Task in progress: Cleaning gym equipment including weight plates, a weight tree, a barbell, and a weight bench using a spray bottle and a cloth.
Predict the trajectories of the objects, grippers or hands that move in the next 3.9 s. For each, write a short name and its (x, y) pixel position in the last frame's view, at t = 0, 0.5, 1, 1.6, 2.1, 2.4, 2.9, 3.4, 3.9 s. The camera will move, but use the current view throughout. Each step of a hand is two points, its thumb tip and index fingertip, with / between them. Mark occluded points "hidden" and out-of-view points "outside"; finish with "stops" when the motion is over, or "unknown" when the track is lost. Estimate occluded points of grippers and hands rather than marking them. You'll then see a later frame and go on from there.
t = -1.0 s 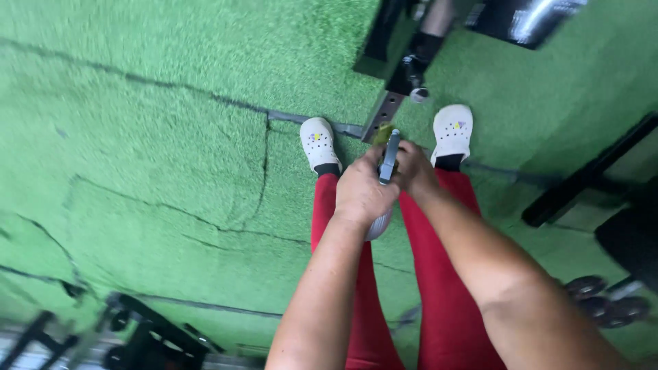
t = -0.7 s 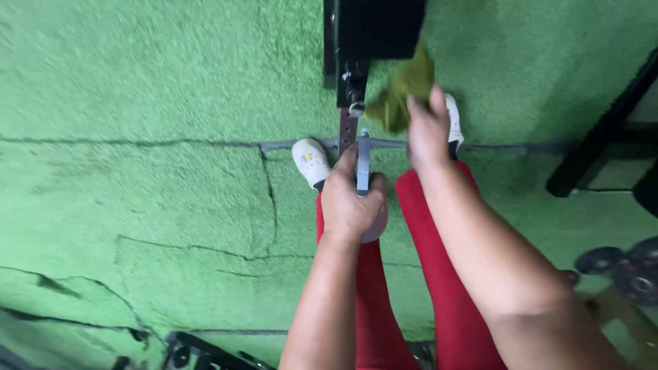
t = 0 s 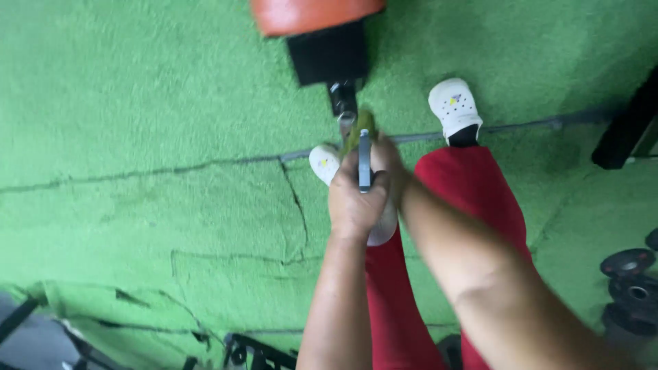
clear spray bottle with grey trigger head: (371, 188) (288, 326) outside hidden hidden hidden hidden hidden hidden
olive green cloth: (360, 127) (335, 125) outside hidden hidden hidden hidden hidden hidden
left hand: (381, 175)/(364, 149) (292, 319)/(266, 262) outside unknown
right hand: (361, 132)/(354, 127) (358, 131)/(345, 105) unknown

